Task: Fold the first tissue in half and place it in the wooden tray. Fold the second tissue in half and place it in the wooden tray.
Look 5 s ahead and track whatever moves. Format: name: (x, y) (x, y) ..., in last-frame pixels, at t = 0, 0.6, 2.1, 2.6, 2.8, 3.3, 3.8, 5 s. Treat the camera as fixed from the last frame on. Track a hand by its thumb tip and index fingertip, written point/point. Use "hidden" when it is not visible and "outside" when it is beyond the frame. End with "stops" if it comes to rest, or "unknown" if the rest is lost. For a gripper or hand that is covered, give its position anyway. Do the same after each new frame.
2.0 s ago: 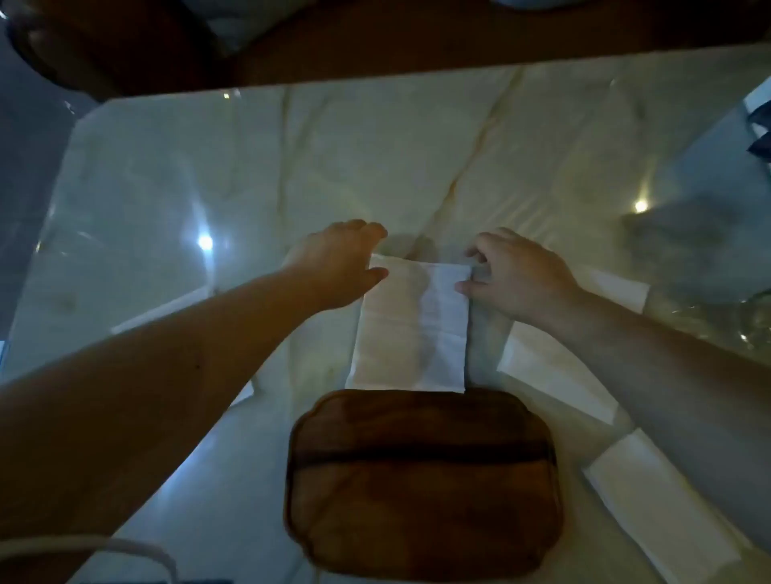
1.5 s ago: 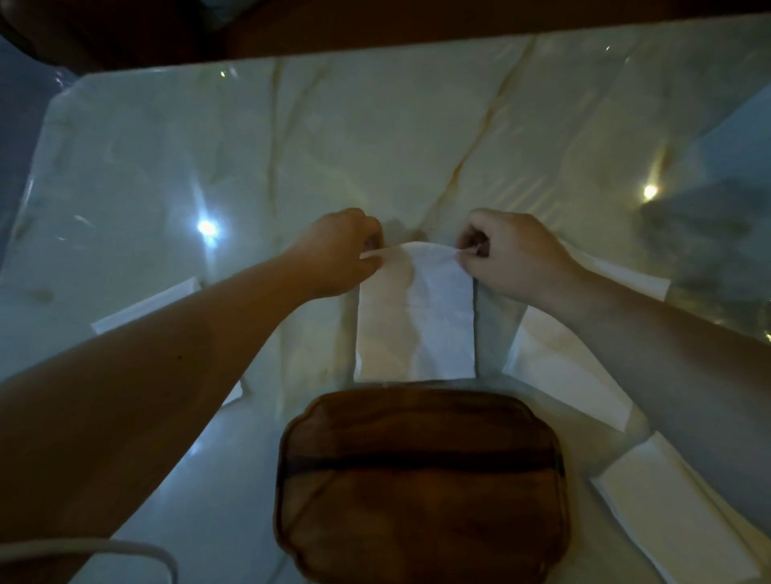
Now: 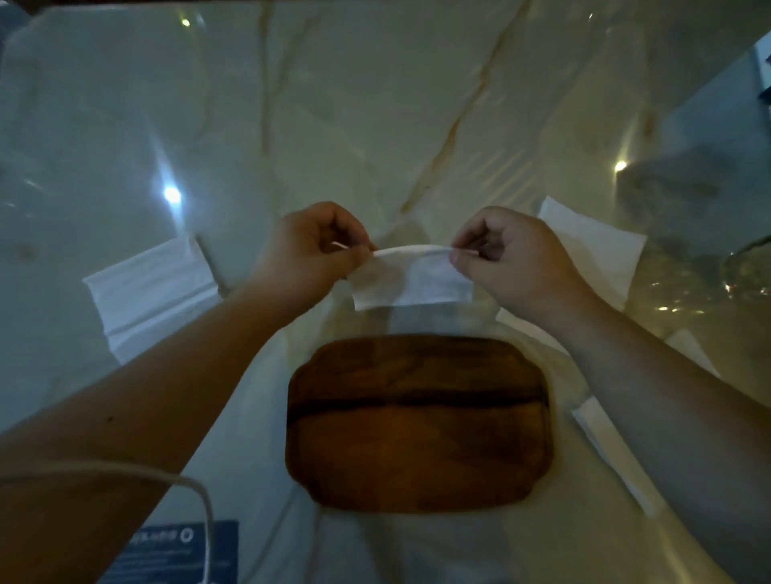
white paper tissue: (412, 277) (440, 423) (421, 407) stops
white paper tissue: (153, 299) (153, 299) (153, 299) (151, 319) (139, 333) (160, 344) (172, 345) (372, 403)
left hand: (364, 254)/(363, 245) (389, 404)/(395, 381) (96, 279)/(85, 255) (82, 279)/(85, 276) (84, 307)/(95, 283) (138, 367)/(132, 353) (126, 325)/(126, 316) (315, 360)/(316, 360)
right hand: (450, 252)/(455, 247) (475, 392)/(481, 389) (170, 247)/(180, 225) (163, 246)/(162, 245) (167, 275)/(163, 267) (182, 330)/(201, 318) (199, 296)/(206, 292) (419, 355)/(421, 350)

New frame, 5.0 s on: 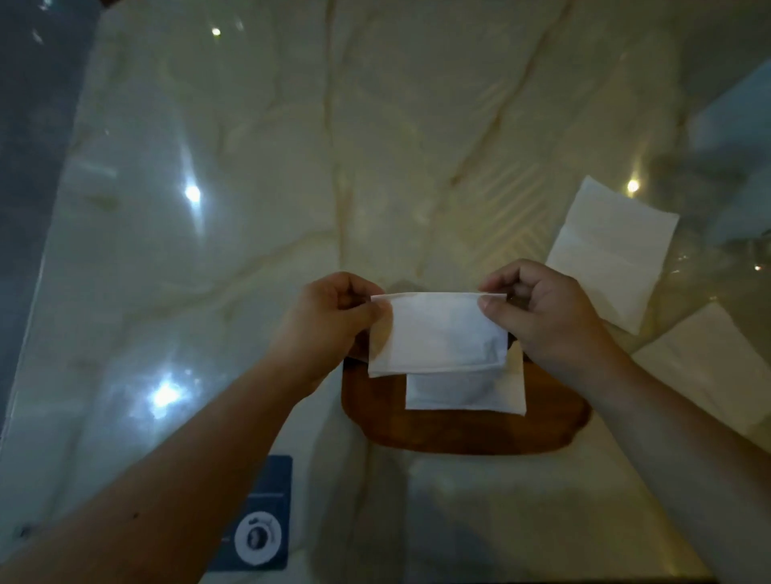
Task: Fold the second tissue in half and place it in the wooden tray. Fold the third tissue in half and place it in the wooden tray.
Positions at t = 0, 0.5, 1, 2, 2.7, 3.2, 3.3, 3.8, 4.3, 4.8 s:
white paper tissue: (437, 334) (458, 370) stops
white paper tissue: (611, 253) (611, 253) (611, 253) (607, 256) (633, 255) (620, 276) (616, 276) (608, 281) (627, 265) (546, 319)
left hand: (379, 302)/(381, 301) (415, 330)/(414, 328) (418, 330)/(414, 325) (603, 190)/(606, 170) (592, 205)/(604, 194) (566, 290)/(560, 292) (565, 294)/(554, 293) (571, 240)/(567, 225) (584, 235)/(586, 232) (499, 271)/(507, 266)
right hand: (478, 296)/(481, 291) (498, 344)/(501, 338) (500, 341)/(508, 331) (658, 221)/(670, 207) (678, 235)/(685, 215) (656, 316)/(645, 318) (652, 318)/(643, 321) (649, 270)/(656, 260) (656, 255)/(667, 257) (583, 293)/(588, 286)

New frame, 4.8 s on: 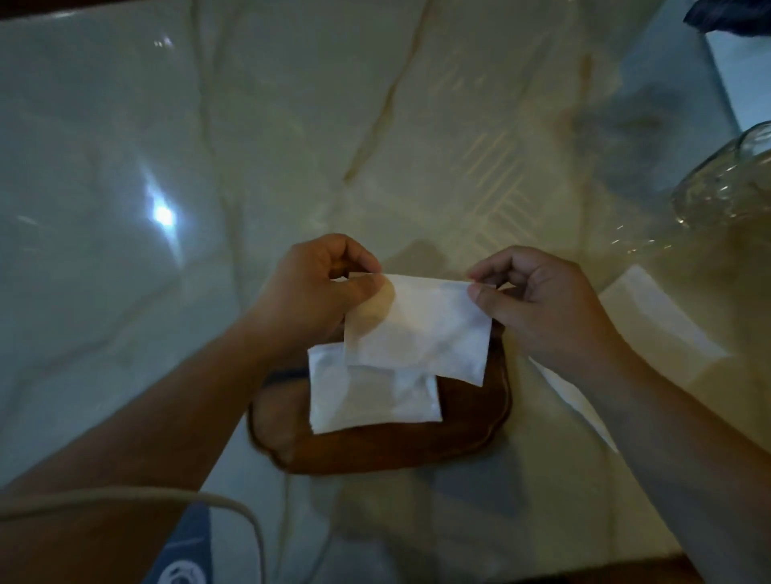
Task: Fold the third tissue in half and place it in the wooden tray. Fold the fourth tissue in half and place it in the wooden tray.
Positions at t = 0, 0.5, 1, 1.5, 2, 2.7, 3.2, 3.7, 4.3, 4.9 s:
white paper tissue: (419, 326) (359, 394) (360, 389) (404, 372) stops
white paper tissue: (632, 343) (632, 343) (632, 343) (632, 343) (647, 367) (631, 360) (685, 367) (660, 371) (632, 368) (585, 336)
left hand: (378, 277)/(379, 272) (328, 348)/(328, 343) (323, 351)/(323, 342) (428, 356)/(432, 321) (634, 336)/(623, 297) (667, 276)/(657, 273) (638, 326)/(626, 324) (644, 346)/(614, 334) (606, 325)/(599, 318) (533, 290)/(540, 290)
right hand: (470, 287)/(470, 280) (406, 342)/(405, 338) (406, 340)/(409, 329) (490, 364)/(498, 320) (703, 361)/(714, 329) (726, 330)/(722, 325) (757, 362)/(755, 359) (705, 368)/(708, 367) (690, 347)/(692, 346) (631, 297)/(634, 289)

